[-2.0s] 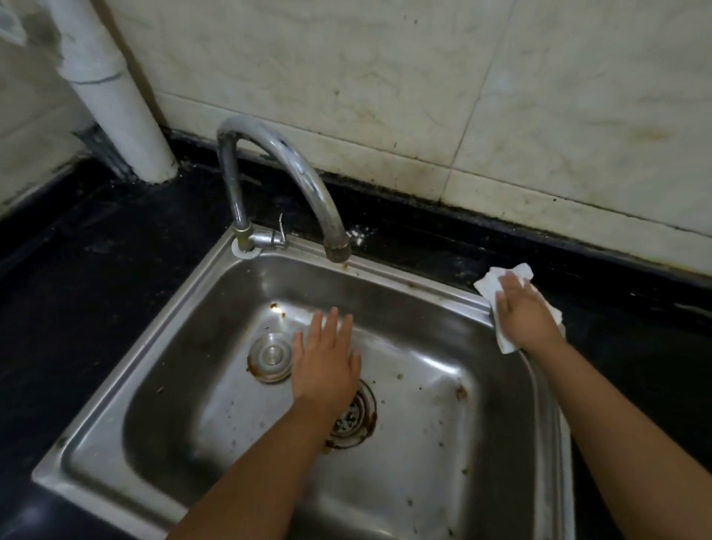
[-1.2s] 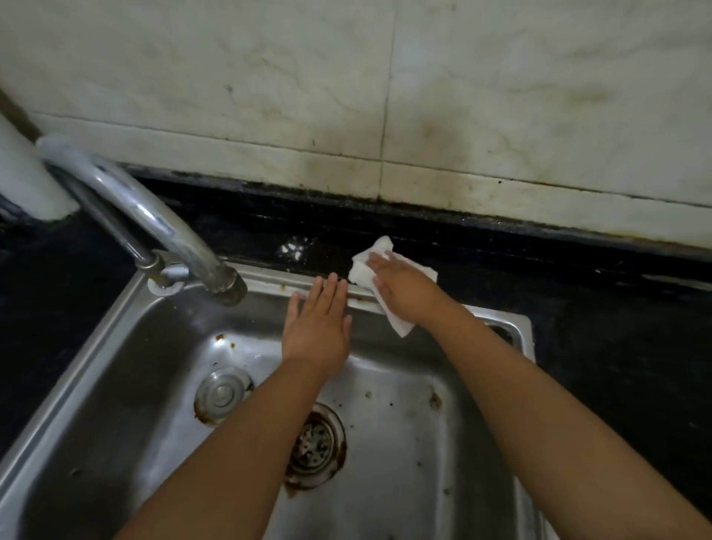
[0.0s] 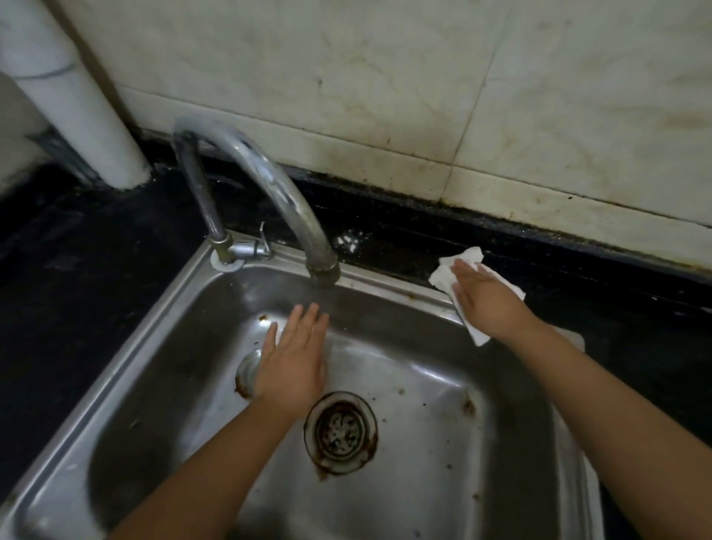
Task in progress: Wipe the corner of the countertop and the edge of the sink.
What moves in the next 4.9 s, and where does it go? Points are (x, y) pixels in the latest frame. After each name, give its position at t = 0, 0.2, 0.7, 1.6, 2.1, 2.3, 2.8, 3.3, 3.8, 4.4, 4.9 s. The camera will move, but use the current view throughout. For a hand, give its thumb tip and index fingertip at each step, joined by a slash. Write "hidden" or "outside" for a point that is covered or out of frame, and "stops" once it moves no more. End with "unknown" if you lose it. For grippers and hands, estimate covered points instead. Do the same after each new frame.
white rag: (467, 284) (388, 259) (333, 250) (382, 268) (353, 260) (356, 243) (319, 243) (318, 235) (332, 255) (327, 235) (365, 247)
left hand: (324, 342)/(322, 299) (257, 329)/(243, 284) (193, 320)/(164, 278) (175, 304)/(166, 263) (174, 303)/(166, 263) (175, 302)/(167, 262) (177, 302)/(167, 264) (177, 304)/(168, 264) (177, 304)/(168, 264) (180, 304)/(180, 264) (179, 303)/(179, 262)
right hand: (457, 284)/(455, 256) (369, 262)/(369, 238) (319, 250)/(327, 236) (367, 251)/(387, 263) (340, 254)/(354, 237) (343, 231)/(360, 229) (303, 244)/(312, 230) (306, 234)/(316, 227) (315, 251)/(327, 247) (294, 239)/(303, 221) (332, 240)/(348, 225)

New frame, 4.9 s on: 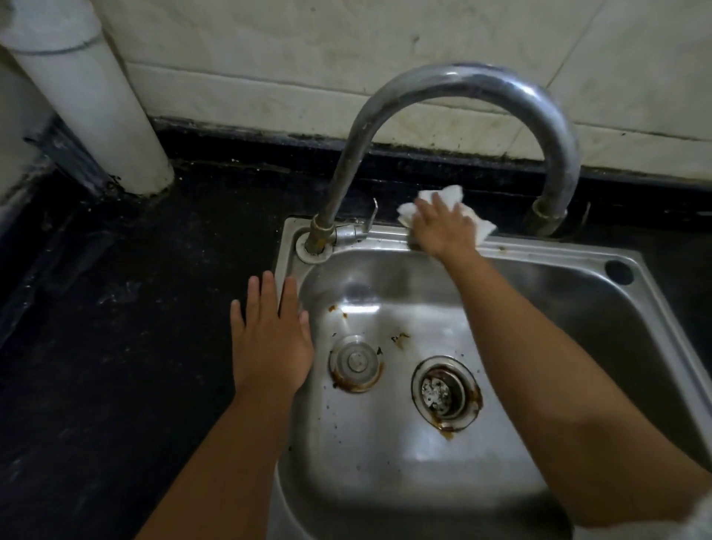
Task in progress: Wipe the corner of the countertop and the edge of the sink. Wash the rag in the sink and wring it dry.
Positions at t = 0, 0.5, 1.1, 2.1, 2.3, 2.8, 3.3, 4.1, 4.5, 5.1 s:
white rag: (447, 212) (504, 232) (461, 247) (523, 345) (509, 349) (493, 358) (491, 353) (480, 311) (473, 302) (494, 298)
left hand: (303, 302)/(284, 259) (305, 304)/(284, 262) (303, 303)/(286, 263) (396, 234)/(370, 186) (390, 228)/(372, 191) (374, 246)/(379, 202) (385, 234)/(380, 212) (412, 295)/(409, 276) (422, 314)/(434, 332) (454, 288)/(437, 266)
right hand: (415, 210)/(417, 194) (477, 219)/(488, 211) (456, 248)/(448, 227) (540, 308)/(508, 302) (557, 308)/(498, 310) (503, 322)/(493, 309) (512, 316)/(509, 304) (511, 288)/(493, 277) (510, 292)/(481, 278) (552, 266)/(515, 282)

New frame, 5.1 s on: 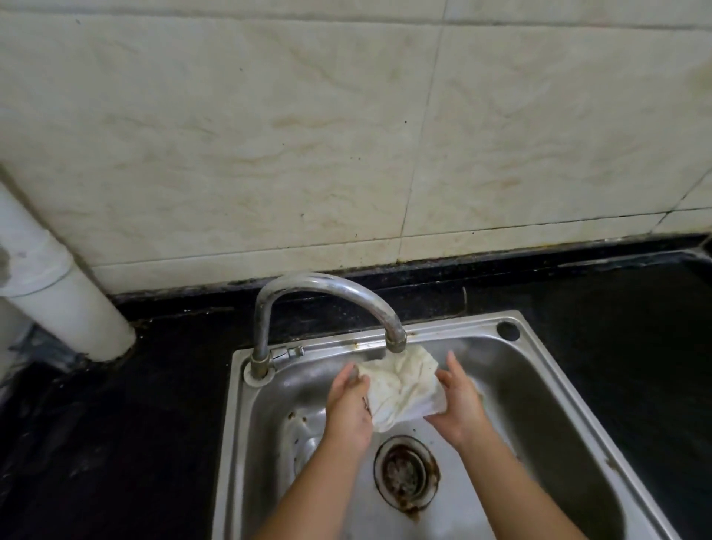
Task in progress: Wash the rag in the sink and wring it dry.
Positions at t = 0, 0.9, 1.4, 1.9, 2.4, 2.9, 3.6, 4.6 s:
white rag: (400, 385) (385, 391) (394, 397) (389, 378) (395, 393) (391, 394) (392, 381) (383, 415)
left hand: (369, 385)/(357, 366) (355, 374)/(338, 348) (374, 397)/(330, 364) (371, 378)/(327, 364) (384, 389)/(374, 398) (368, 384)/(357, 356) (371, 350)/(376, 350) (371, 370)/(387, 380)
right hand: (434, 351)/(412, 369) (405, 381)/(414, 387) (417, 399)/(410, 375) (404, 386)/(398, 351) (406, 396)/(398, 353) (403, 394)/(403, 363) (390, 372)/(396, 365) (401, 373)/(392, 372)

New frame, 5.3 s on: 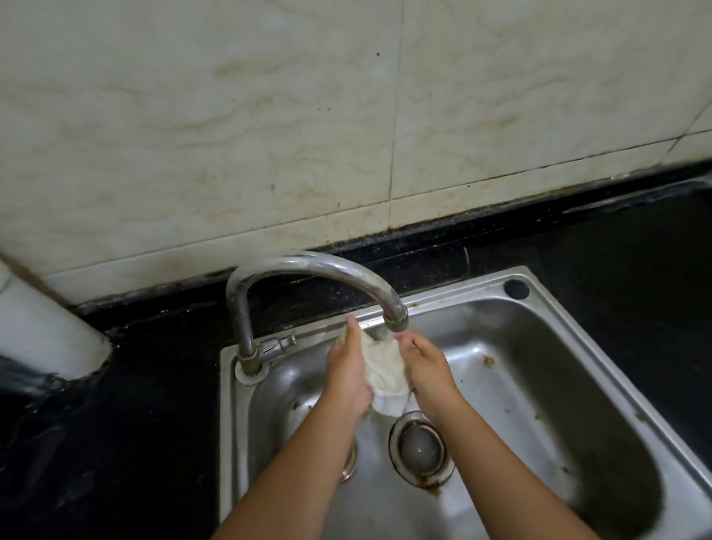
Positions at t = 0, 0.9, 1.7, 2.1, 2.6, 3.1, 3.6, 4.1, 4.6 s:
white rag: (386, 373) (377, 384) (380, 373) (400, 369) (397, 386) (392, 387) (391, 384) (391, 377) (390, 365)
left hand: (357, 317)/(374, 330) (368, 367)/(347, 348) (369, 353)/(349, 342) (373, 343)/(374, 342) (351, 335)/(376, 349) (349, 336)/(368, 349) (360, 352)/(347, 340) (370, 358)/(358, 333) (355, 336)/(370, 341)
right hand: (397, 338)/(387, 337) (379, 372)/(377, 367) (388, 358)/(397, 361) (408, 344)/(402, 327) (395, 348)/(386, 354) (384, 353)/(376, 378) (392, 350)/(381, 331) (400, 353)/(394, 348) (387, 352)/(394, 365)

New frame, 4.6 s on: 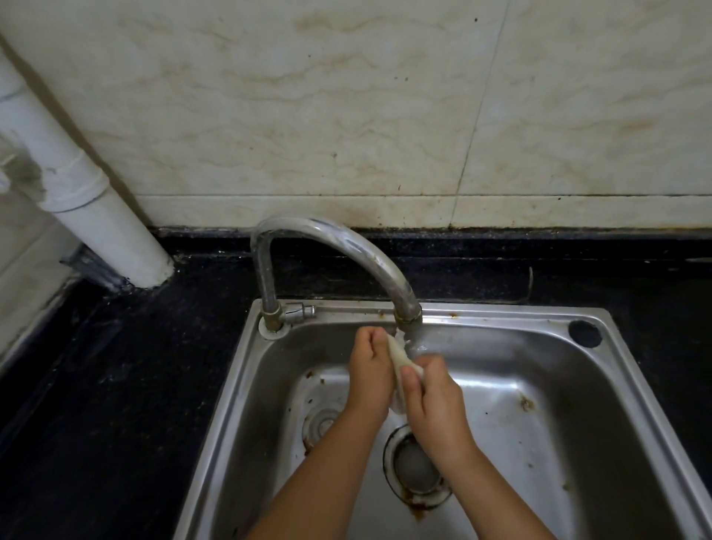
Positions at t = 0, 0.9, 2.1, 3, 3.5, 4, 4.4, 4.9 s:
white rag: (400, 367) (406, 387) (396, 377) (407, 373) (403, 391) (404, 390) (413, 389) (404, 364)
left hand: (375, 327)/(389, 337) (391, 337)/(400, 350) (374, 331)/(372, 326) (371, 345)/(373, 338) (381, 345)/(391, 346) (379, 357)/(374, 340) (383, 347)/(385, 352) (388, 378)/(354, 335)
right hand: (398, 352)/(402, 368) (421, 335)/(416, 353) (401, 342)/(396, 346) (426, 355)/(411, 341) (416, 344)/(406, 335) (411, 361)/(413, 368) (435, 355)/(437, 353) (421, 374)/(422, 321)

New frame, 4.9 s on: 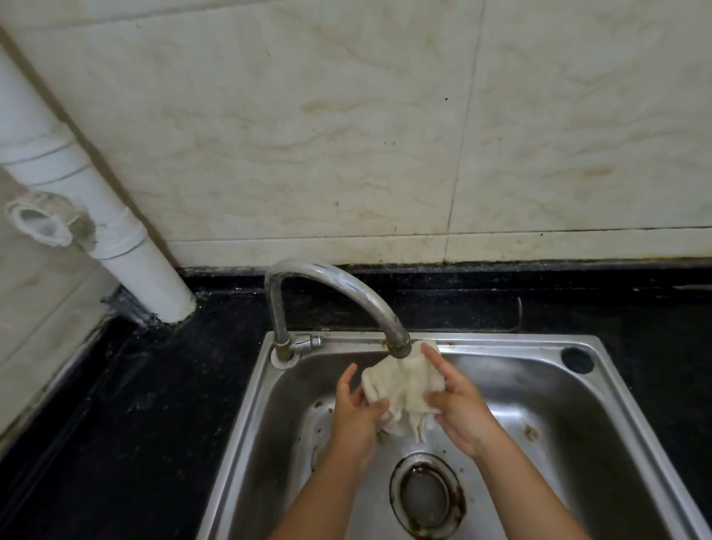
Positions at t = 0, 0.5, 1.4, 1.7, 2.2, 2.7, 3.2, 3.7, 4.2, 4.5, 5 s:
white rag: (403, 390) (419, 410) (370, 391) (367, 386) (385, 392) (407, 401) (392, 380) (393, 397) (397, 400) (393, 392) (400, 397)
left hand: (388, 403)/(356, 363) (396, 372)/(402, 381) (351, 358)/(358, 354) (344, 351)/(352, 343) (354, 362)/(359, 351) (389, 363)/(410, 367) (379, 353)/(401, 365) (367, 364)/(371, 369) (371, 360)/(386, 365) stops
right hand: (418, 398)/(416, 348) (427, 420)/(407, 383) (376, 382)/(370, 365) (382, 394)/(364, 366) (391, 387)/(390, 364) (411, 368)/(407, 384) (394, 358)/(395, 387) (396, 383)/(393, 374) (412, 363)/(412, 372) (402, 371)/(406, 395) (424, 356)/(423, 377)

